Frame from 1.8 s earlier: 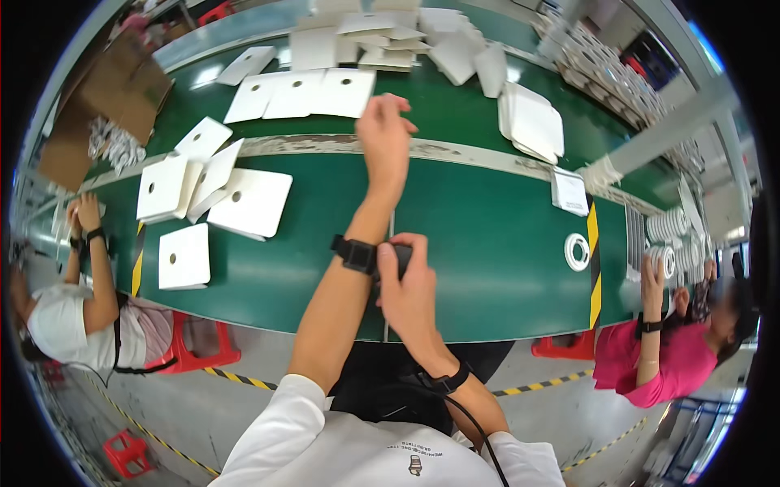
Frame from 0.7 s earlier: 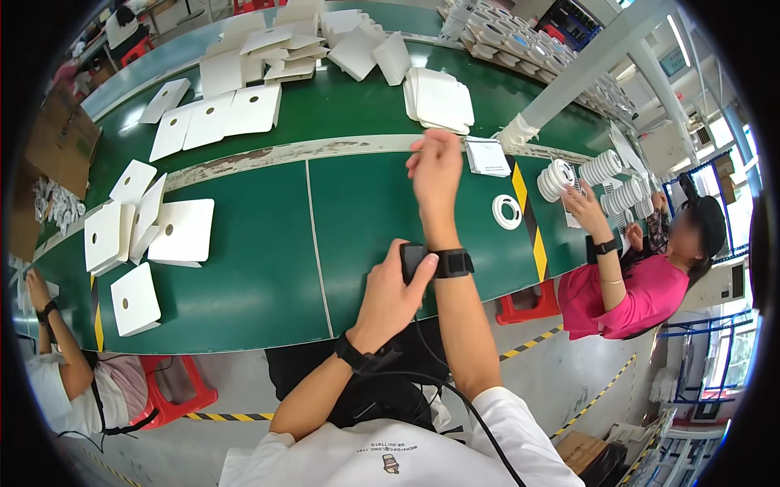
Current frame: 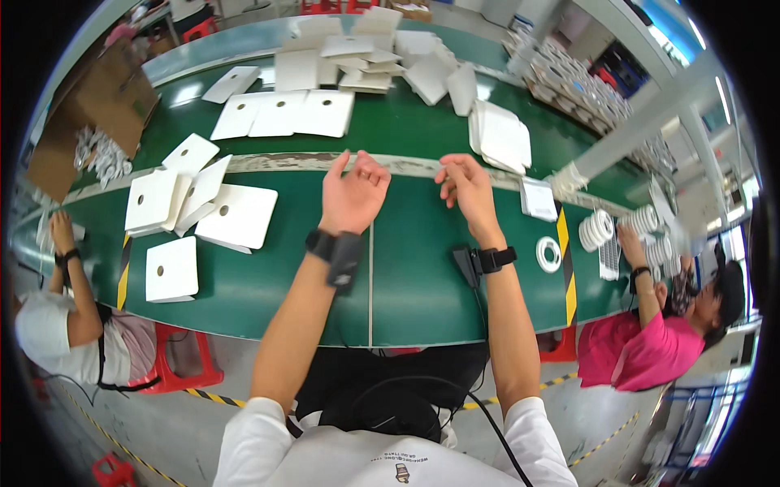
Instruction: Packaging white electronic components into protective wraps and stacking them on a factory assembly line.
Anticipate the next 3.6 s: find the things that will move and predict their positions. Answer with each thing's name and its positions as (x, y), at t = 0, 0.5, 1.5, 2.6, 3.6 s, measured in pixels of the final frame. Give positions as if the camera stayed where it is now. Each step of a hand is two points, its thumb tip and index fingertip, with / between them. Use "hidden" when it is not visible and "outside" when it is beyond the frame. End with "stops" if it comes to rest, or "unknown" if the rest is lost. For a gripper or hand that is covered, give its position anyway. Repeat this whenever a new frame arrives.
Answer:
white cardboard box with round hole: hidden (359, 51) (442, 191) (425, 162) (408, 187)
white plastic ring component: (548, 254) (548, 254) (548, 254) (510, 276) (450, 203)
left hand: (345, 157)/(355, 156) (371, 148)/(383, 152) (428, 196)/(414, 153) (411, 168)/(423, 162) (402, 203)/(415, 172)
right hand: (449, 163)/(441, 161) (388, 61)/(390, 64) (483, 206)/(472, 206) (489, 317)/(505, 276) (469, 225)/(466, 216)

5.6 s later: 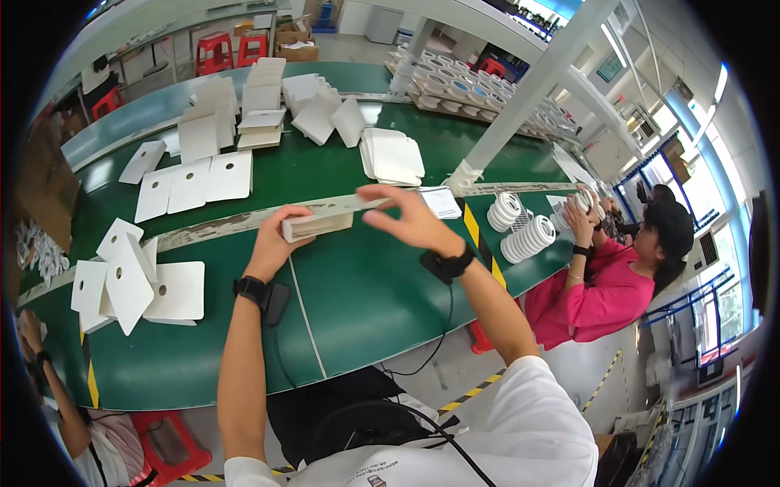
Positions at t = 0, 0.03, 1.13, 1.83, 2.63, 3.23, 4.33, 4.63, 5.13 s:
white cardboard box with round hole: (317, 225) (316, 223) (323, 212) (318, 235) (116, 262) stops
white cardboard box with round hole: (229, 175) (229, 175) (229, 175) (229, 175) (225, 174) (281, 174) (326, 208) stops
white plastic ring component: hidden hidden (404, 249) (331, 237) hidden hidden hidden hidden hidden
white plastic ring component: hidden hidden hidden (390, 261) (390, 261) (390, 261) (349, 240) (316, 200) hidden
left hand: (313, 239)/(309, 207) (313, 239)/(309, 207) (320, 233)/(313, 209) (324, 243)/(322, 220) (299, 210)/(295, 192) (265, 207)/(237, 185) (309, 229)/(308, 207) (313, 229)/(309, 206) (313, 227)/(310, 200)
right hand: (374, 213)/(367, 193) (394, 207)/(393, 188) (418, 257)/(418, 238) (360, 249)/(351, 230) (239, 209)/(234, 198) (310, 166)/(304, 149) (366, 211)/(368, 205) (343, 181)/(344, 179) (335, 208)/(337, 193)

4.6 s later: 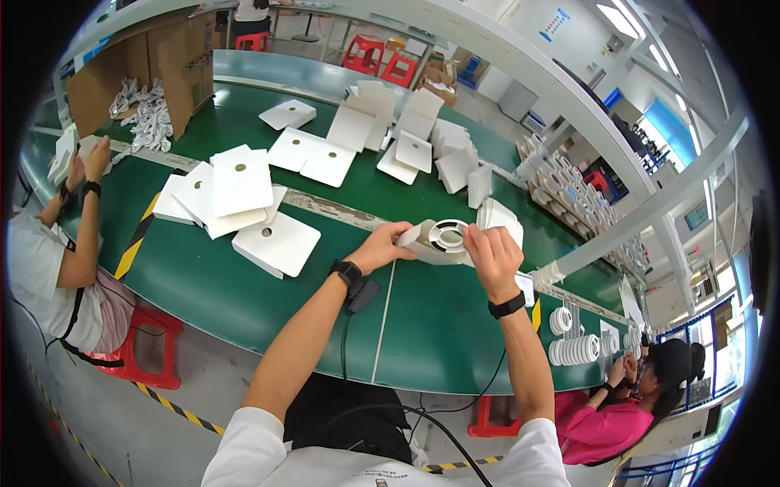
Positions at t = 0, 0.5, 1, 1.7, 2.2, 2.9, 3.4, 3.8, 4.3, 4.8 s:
white cardboard box with round hole: (431, 243) (432, 249) (339, 158) (323, 191) (323, 191) (323, 191) (323, 191) (323, 191) hidden hidden
white cardboard box with round hole: (328, 163) (328, 163) (328, 163) (356, 166) (439, 249) (433, 243) (423, 257) (429, 262) (278, 197) (146, 220)
white plastic ring component: hidden hidden hidden hidden hidden (564, 310) (452, 268) hidden hidden hidden
left hand: (415, 256)/(420, 236) (415, 254)/(424, 232) (416, 231)/(418, 211) (412, 236)/(415, 228) (428, 264)/(435, 235) (418, 260)/(420, 241) (415, 267)/(423, 249) (417, 270)/(426, 252) (413, 240)/(418, 232) (424, 249)/(429, 243)
right hand: (468, 231)/(472, 231) (451, 249)/(461, 238) (349, 172)/(347, 148) (379, 186)/(374, 164) (475, 252)/(470, 240) (556, 317)/(559, 317) (465, 286)/(468, 265) (450, 279)/(459, 256) (312, 207)/(308, 180) (268, 154)/(263, 144)

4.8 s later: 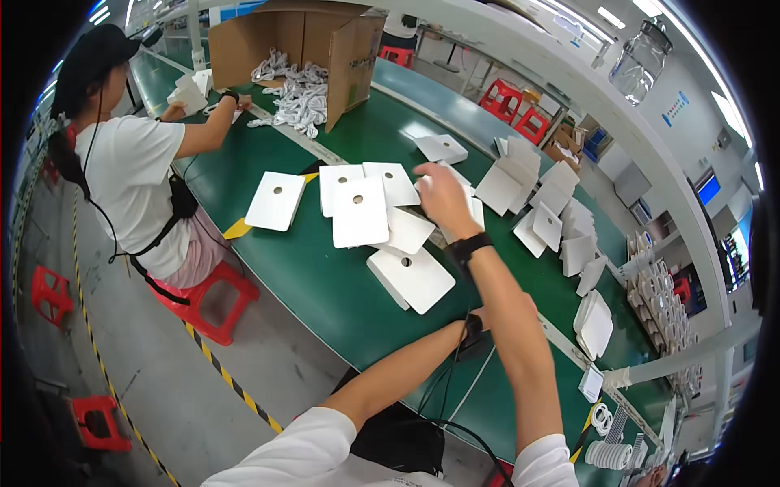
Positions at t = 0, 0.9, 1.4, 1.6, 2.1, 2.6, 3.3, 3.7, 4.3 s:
white cardboard box with round hole: hidden (450, 179) (569, 290) (554, 313) (535, 333) (529, 336) (559, 311) (337, 287) (342, 287)
white plastic ring component: (598, 415) (598, 415) (598, 415) (598, 415) (600, 414) (579, 396) hidden hidden hidden
left hand: (524, 322)/(530, 317) (520, 313)/(525, 314) (531, 287)/(539, 300) (528, 324)/(540, 296) (520, 323)/(536, 319) (514, 335)/(530, 328) (532, 330)/(545, 310) (530, 317)/(537, 317) (526, 318)/(532, 319)
right hand: (424, 189)/(422, 177) (437, 196)/(439, 196) (598, 291)/(597, 289) (586, 323)/(586, 315) (596, 417)/(599, 421) (583, 400)/(586, 392) (556, 332)/(574, 310) (376, 313)/(359, 297) (514, 198)/(516, 187)

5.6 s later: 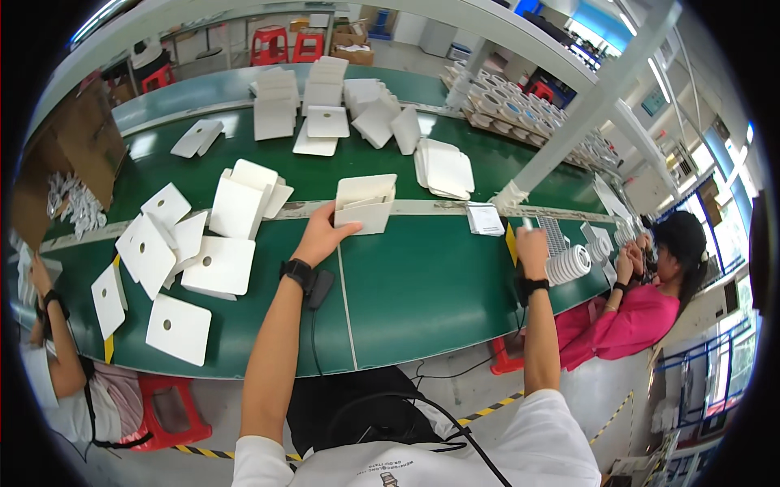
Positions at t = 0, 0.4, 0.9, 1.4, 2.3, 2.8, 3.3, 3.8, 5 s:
white cardboard box with round hole: (364, 205) (370, 218) (371, 225) (374, 221) (197, 220) (153, 325) (158, 319) stops
white cardboard box with round hole: (406, 129) (406, 129) (406, 129) (406, 129) (406, 129) (406, 129) (406, 129) (402, 122) (350, 205)
white plastic ring component: (525, 226) (415, 234) hidden hidden hidden hidden hidden hidden hidden
white plastic ring component: (531, 229) (439, 221) (414, 222) (416, 217) (225, 180) (188, 317) (386, 154) hidden (360, 212)
left hand: (361, 225)/(353, 204) (365, 233)/(364, 212) (368, 237)/(370, 216) (373, 229)/(374, 209) (358, 203)/(360, 196) (359, 203)/(364, 201) (332, 203)/(331, 186) (332, 206)/(339, 199) (352, 216)/(345, 191)
right hand: (521, 232)/(527, 238) (444, 234)/(436, 211) (415, 230)/(410, 219) (413, 230)/(405, 210) (242, 184)/(236, 171) (219, 297)/(204, 301) (383, 153)/(383, 152) (397, 117)/(415, 126) (380, 218)/(370, 203)

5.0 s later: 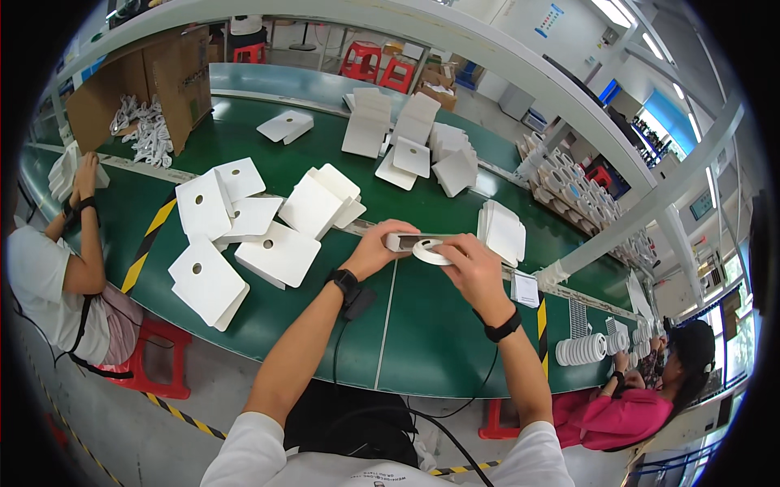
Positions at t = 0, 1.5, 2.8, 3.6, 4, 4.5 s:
white cardboard box with round hole: (417, 242) (326, 232) (208, 281) stops
white cardboard box with round hole: (455, 172) (455, 172) (455, 172) (452, 172) (450, 206) (419, 243)
small stack of white ring components: hidden hidden (594, 352) (522, 373) (502, 364) (465, 295)
left hand: (411, 252)/(412, 227) (407, 235)/(411, 226) (460, 213)/(446, 199) (446, 177)/(437, 182) (424, 202)/(426, 210) (394, 220)/(404, 230)
right hand: (441, 262)/(437, 247) (386, 233)/(373, 223) (583, 358)/(598, 354) (505, 389)/(526, 368) (485, 373)/(496, 358) (462, 317)/(468, 299)

